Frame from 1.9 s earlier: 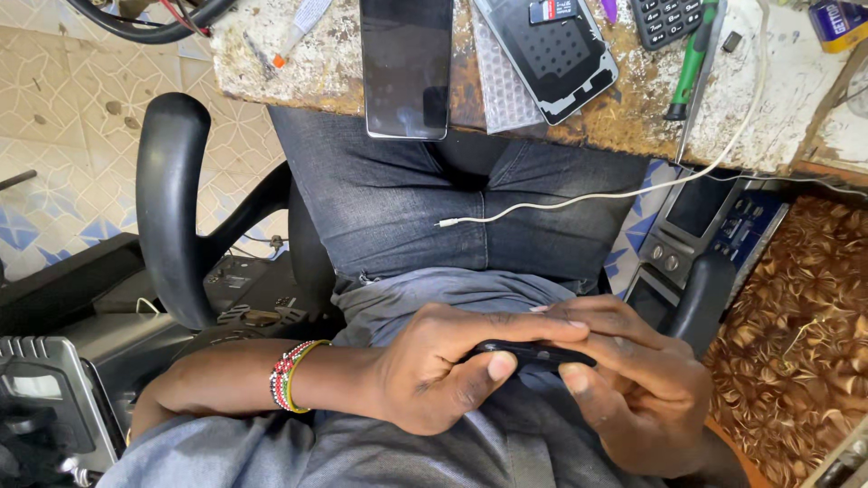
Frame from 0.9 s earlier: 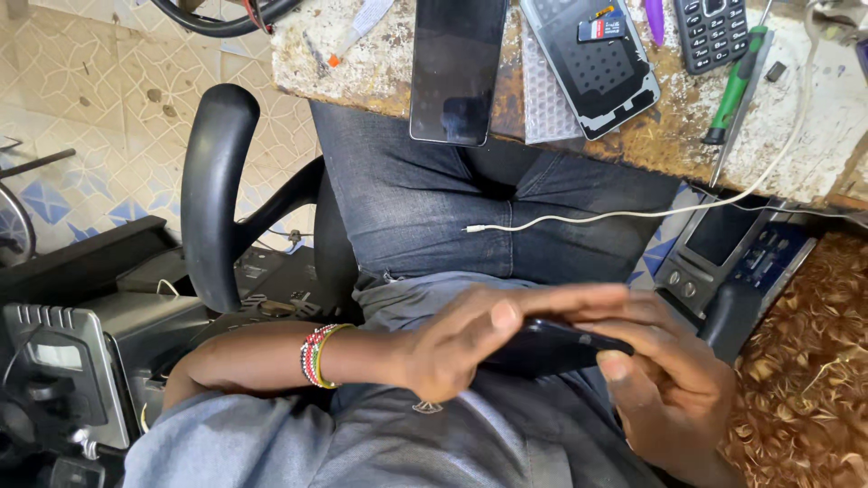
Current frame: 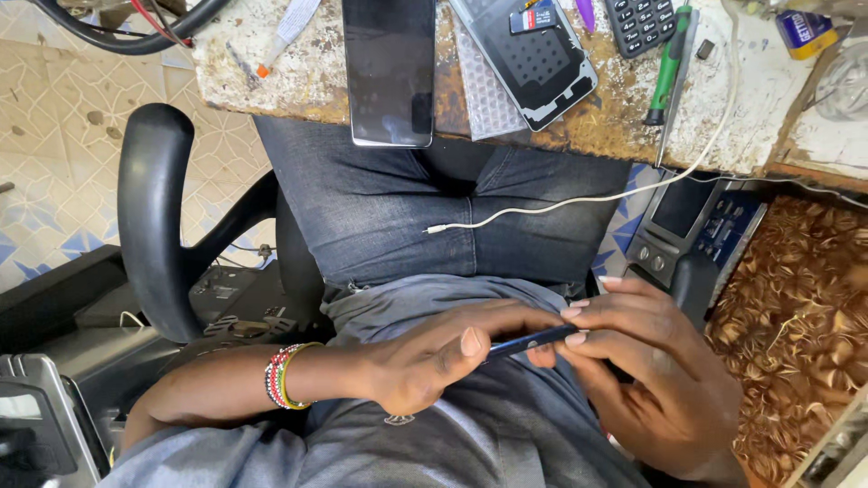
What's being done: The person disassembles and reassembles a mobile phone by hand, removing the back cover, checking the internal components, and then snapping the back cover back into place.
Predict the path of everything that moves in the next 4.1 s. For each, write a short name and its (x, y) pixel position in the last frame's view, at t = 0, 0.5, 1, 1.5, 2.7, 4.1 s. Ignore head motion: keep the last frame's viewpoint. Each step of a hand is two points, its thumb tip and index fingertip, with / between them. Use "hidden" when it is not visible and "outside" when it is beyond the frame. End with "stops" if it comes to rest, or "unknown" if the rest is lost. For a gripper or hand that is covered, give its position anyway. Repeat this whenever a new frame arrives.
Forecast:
black smartphone without back cover: (526, 343) (528, 350) (514, 350) (502, 340) (506, 311) (521, 317)
left hand: (475, 338)/(569, 329) (480, 342)/(565, 337) (465, 321)/(556, 344) (462, 296)/(540, 329) (463, 293)/(537, 292) (492, 305)/(548, 284)
right hand: (569, 344)/(578, 343) (555, 355)/(570, 347) (555, 356)/(565, 354) (550, 348)/(561, 344) (570, 294)/(575, 280) (564, 320)/(557, 301)

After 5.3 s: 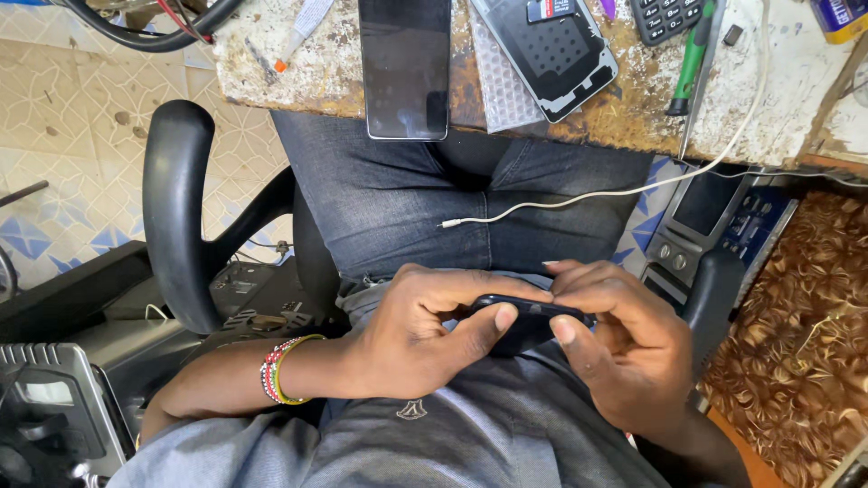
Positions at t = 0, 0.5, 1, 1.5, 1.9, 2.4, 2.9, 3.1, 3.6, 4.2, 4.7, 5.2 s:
black smartphone without back cover: (530, 320) (534, 316) (536, 367) (531, 404) (530, 398) (522, 429) (519, 422) (521, 419) (527, 419) (528, 421) (508, 444) (505, 436)
left hand: (512, 313)/(546, 299) (512, 310)/(550, 290) (439, 362)/(602, 299) (414, 468)/(594, 319) (415, 465)/(578, 347) (387, 484)/(560, 375) (376, 479)/(556, 386) (380, 475)/(558, 385) (393, 454)/(554, 387) (400, 466)/(560, 375) outside/(544, 379) outside/(540, 377)
right hand: (558, 324)/(552, 314) (567, 319)/(556, 312) (601, 376)/(656, 359) (601, 401)/(623, 401) (587, 390)/(616, 396) (577, 416)/(604, 419) (580, 410)/(610, 421) (590, 406)/(630, 412) (553, 432)/(527, 379) (552, 440)/(526, 391) (521, 454)/(534, 403) (526, 434)/(538, 398)

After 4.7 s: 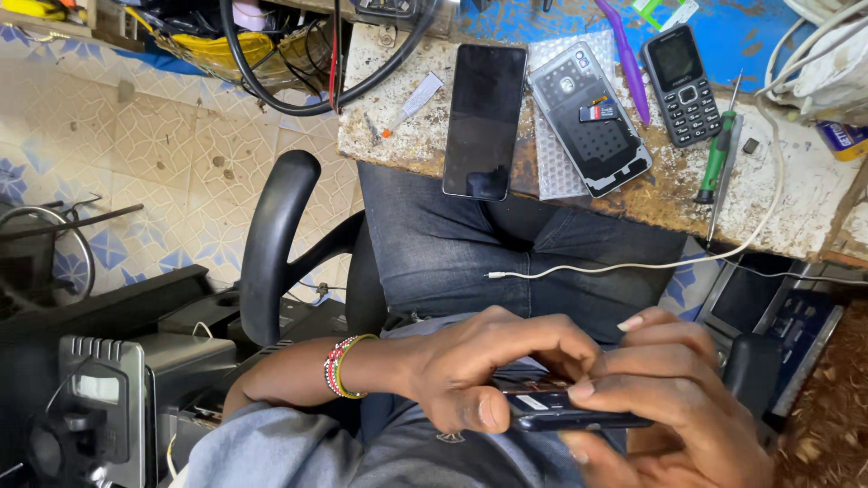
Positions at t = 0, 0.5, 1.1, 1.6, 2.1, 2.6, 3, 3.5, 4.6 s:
black smartphone without back cover: (563, 409) (559, 407) (553, 378) (556, 393) (561, 406) (547, 401) (539, 405) stops
left hand: (497, 417)/(591, 374) (499, 420)/(588, 373) (465, 356)/(588, 362) (479, 399)/(593, 363) (476, 401)/(590, 373) (471, 352)/(593, 396) (474, 342)/(594, 395) (473, 349)/(598, 397) (483, 384)/(497, 310)
right hand: (572, 425)/(582, 391) (575, 415)/(585, 390) (589, 400)/(648, 383) (623, 412)/(647, 408) (610, 437)/(651, 429) (616, 424)/(644, 410) (616, 412)/(642, 407) (625, 407)/(612, 373) (597, 404)/(604, 356)

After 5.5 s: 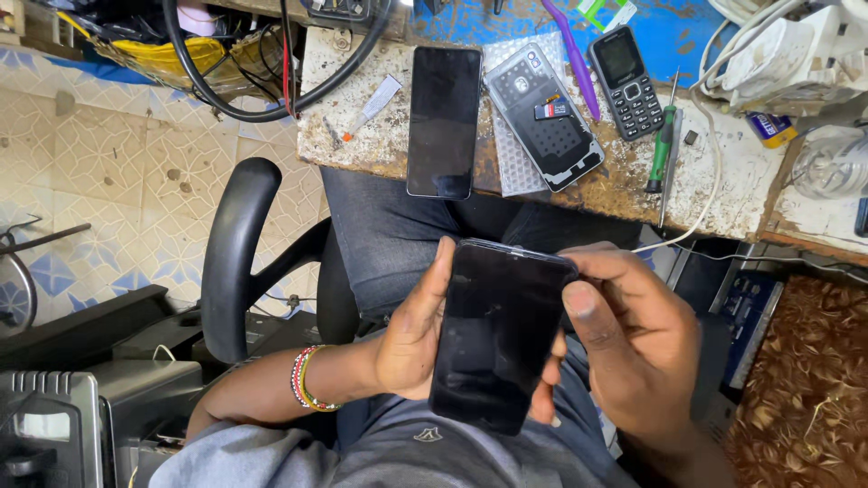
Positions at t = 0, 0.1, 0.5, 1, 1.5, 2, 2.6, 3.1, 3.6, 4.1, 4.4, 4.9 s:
black smartphone without back cover: (498, 336) (497, 333) (496, 329) (496, 329) (500, 329) (510, 350) (509, 357) (518, 377) (505, 387) (498, 393) stops
left hand: (440, 244)/(562, 342) (440, 247)/(560, 341) (448, 246)/(558, 335) (448, 249)/(556, 331) (448, 262)/(555, 333) (462, 353)/(469, 304) (430, 318)/(543, 371) (422, 385)/(550, 350) (426, 443)/(548, 357) (412, 451)/(545, 363) (411, 462)/(543, 363) (407, 453)/(543, 368)
right hand: (574, 291)/(553, 276) (572, 290)/(552, 273) (573, 286)/(556, 266) (573, 287)/(555, 263) (583, 291)/(558, 273) (567, 359)/(595, 305) (569, 357)/(617, 343) (574, 380)/(609, 385) (565, 397)/(608, 398) (576, 404)/(600, 411) (579, 406)/(603, 428) (566, 410)/(598, 415)

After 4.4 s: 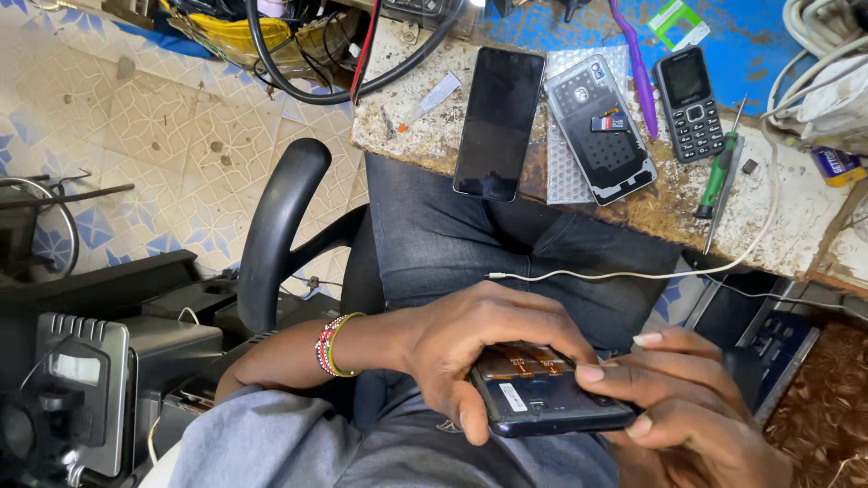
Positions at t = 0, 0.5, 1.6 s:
black smartphone without back cover: (545, 393) (548, 389) (566, 380)
left hand: (471, 436)/(592, 364) (472, 425)/(593, 369) (497, 383)/(557, 374)
right hand: (626, 411)/(649, 435) (614, 413)/(646, 422) (577, 388)/(572, 359)

